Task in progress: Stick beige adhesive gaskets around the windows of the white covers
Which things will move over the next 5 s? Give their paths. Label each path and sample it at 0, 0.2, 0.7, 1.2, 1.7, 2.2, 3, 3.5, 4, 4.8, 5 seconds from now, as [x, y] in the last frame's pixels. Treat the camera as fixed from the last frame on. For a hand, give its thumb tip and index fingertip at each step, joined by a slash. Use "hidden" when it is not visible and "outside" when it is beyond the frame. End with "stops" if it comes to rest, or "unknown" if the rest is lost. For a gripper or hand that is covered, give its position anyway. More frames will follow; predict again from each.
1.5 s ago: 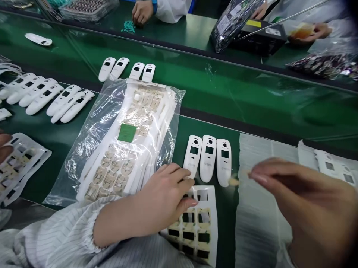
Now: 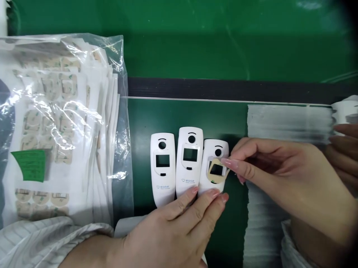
white backing sheet of gaskets: [128, 226] [128, 226] [128, 226] [128, 226] [128, 226] [128, 226] [128, 226] [128, 226] outside outside outside
left hand: [219, 265]/[221, 209] outside/[220, 210] outside/[219, 211] [219, 260]/[219, 211] [220, 261]/[217, 212] [224, 261]/[214, 214] [221, 260]/[216, 209] outside/[194, 222] [170, 247]/[189, 219] [177, 258]/[172, 243] [181, 257]/[172, 249]
right hand: [221, 163]/[231, 169] [221, 161]/[230, 168] [222, 157]/[230, 169] [223, 155]/[230, 168] [221, 160]/[228, 168] [221, 160]/[222, 163] [206, 154]/[219, 148] [302, 120]/[301, 123] [271, 116]/[295, 71] outside outside/[187, 263]

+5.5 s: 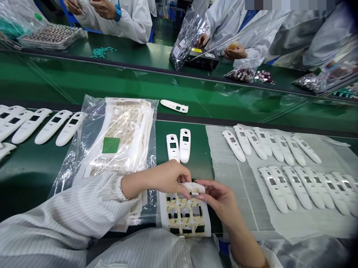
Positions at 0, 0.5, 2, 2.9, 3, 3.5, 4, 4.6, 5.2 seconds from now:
left hand: [193, 204]/[189, 190] [192, 197]/[189, 194] [191, 192]/[195, 194] [192, 188]/[198, 190] [192, 188]/[198, 190] [193, 192]/[198, 195] [193, 198]/[196, 197] [193, 198]/[196, 195] [194, 195]/[196, 194]
right hand: [196, 194]/[194, 184] [197, 193]/[199, 194] [203, 194]/[195, 188] [202, 197]/[197, 195] [202, 195]/[199, 189] [199, 194]/[198, 193] [201, 199]/[200, 199] [202, 198]/[203, 191] [205, 196]/[201, 198]

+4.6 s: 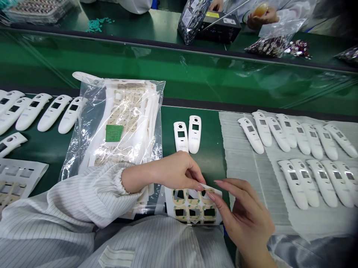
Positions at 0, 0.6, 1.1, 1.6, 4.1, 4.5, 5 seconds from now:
beige adhesive gasket: hidden hidden hidden hidden [201, 148] [202, 139] [201, 125]
white backing sheet of gaskets: [194, 204] [194, 205] [192, 204] [192, 201] hidden [196, 177] [196, 177]
left hand: [204, 192]/[206, 189] [205, 189]/[207, 187] [204, 187]/[203, 185] [204, 186]/[208, 176] [199, 150]/[192, 152] [199, 148]/[199, 145] [203, 166]/[201, 147]
right hand: [213, 192]/[216, 186] [218, 191]/[213, 194] [222, 207]/[219, 216] [220, 187]/[214, 182] [209, 140]/[210, 141] [213, 138]/[215, 140] [207, 116]/[207, 121]

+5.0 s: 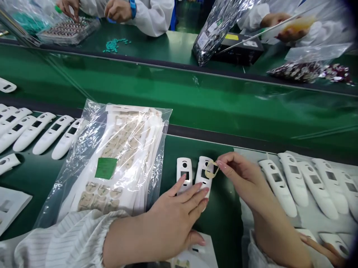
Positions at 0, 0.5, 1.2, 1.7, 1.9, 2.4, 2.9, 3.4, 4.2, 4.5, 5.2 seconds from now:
beige adhesive gasket: [211, 170] [201, 168] [200, 161] [200, 161] [201, 161] [204, 163] [205, 164] [205, 172] [210, 144] stops
white backing sheet of gaskets: [193, 255] [193, 255] [193, 255] [193, 255] [193, 255] [193, 255] [193, 255] [193, 255] outside outside outside
left hand: [210, 240]/[209, 200] [211, 242]/[207, 204] [210, 236]/[209, 205] [209, 237]/[209, 206] [209, 235]/[208, 204] [210, 236]/[210, 205] [209, 237]/[208, 205] [209, 241]/[209, 208] outside/[199, 242] outside/[186, 263] outside
right hand: [220, 161]/[220, 166] [213, 169]/[215, 174] [212, 171]/[215, 176] [212, 171]/[215, 175] [213, 171]/[215, 175] [212, 171]/[215, 175] [208, 176]/[213, 173] [206, 169]/[213, 167] [223, 228]/[221, 211] outside outside

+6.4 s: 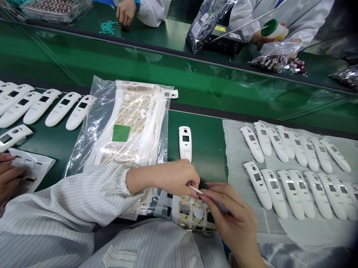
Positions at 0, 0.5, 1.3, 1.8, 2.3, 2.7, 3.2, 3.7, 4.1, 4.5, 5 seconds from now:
beige adhesive gasket: hidden hidden [199, 196] [198, 202] [219, 201] [193, 127] [184, 122] [182, 126] [183, 128] [183, 127] [183, 124]
white backing sheet of gaskets: [195, 211] [194, 211] [194, 211] [193, 210] [200, 208] [206, 197] stops
left hand: [199, 198]/[191, 198] [196, 195]/[191, 196] [195, 196]/[192, 196] [207, 192]/[193, 193] [202, 191]/[195, 188] [209, 182]/[195, 156] [203, 180]/[192, 159] [199, 175]/[192, 157] [198, 176]/[192, 158] [199, 176]/[193, 158] [202, 179]/[192, 158]
right hand: [206, 196]/[201, 194] [208, 198]/[206, 193] [209, 196]/[207, 198] [210, 205]/[206, 207] [229, 215]/[233, 224] [199, 127]/[202, 131] [192, 132]/[194, 134] [191, 133]/[193, 135] stops

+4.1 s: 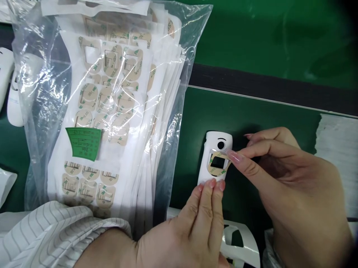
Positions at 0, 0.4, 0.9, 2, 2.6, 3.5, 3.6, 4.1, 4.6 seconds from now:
white plastic cover: [342, 238] [342, 238] [342, 238] [342, 238] [341, 243] [339, 254] [306, 234] hidden hidden
beige adhesive gasket: [218, 163] [218, 163] [225, 166] hidden hidden hidden hidden hidden hidden
white backing sheet of gaskets: [235, 247] [235, 247] [235, 247] [235, 247] [207, 267] outside outside outside outside
left hand: [229, 250]/[220, 197] [233, 255]/[222, 198] [238, 265]/[221, 199] [233, 252]/[218, 198] outside/[215, 244] outside outside outside outside
right hand: [231, 153]/[237, 158] [229, 154]/[236, 159] [227, 153]/[233, 157] [235, 137]/[228, 138] unknown

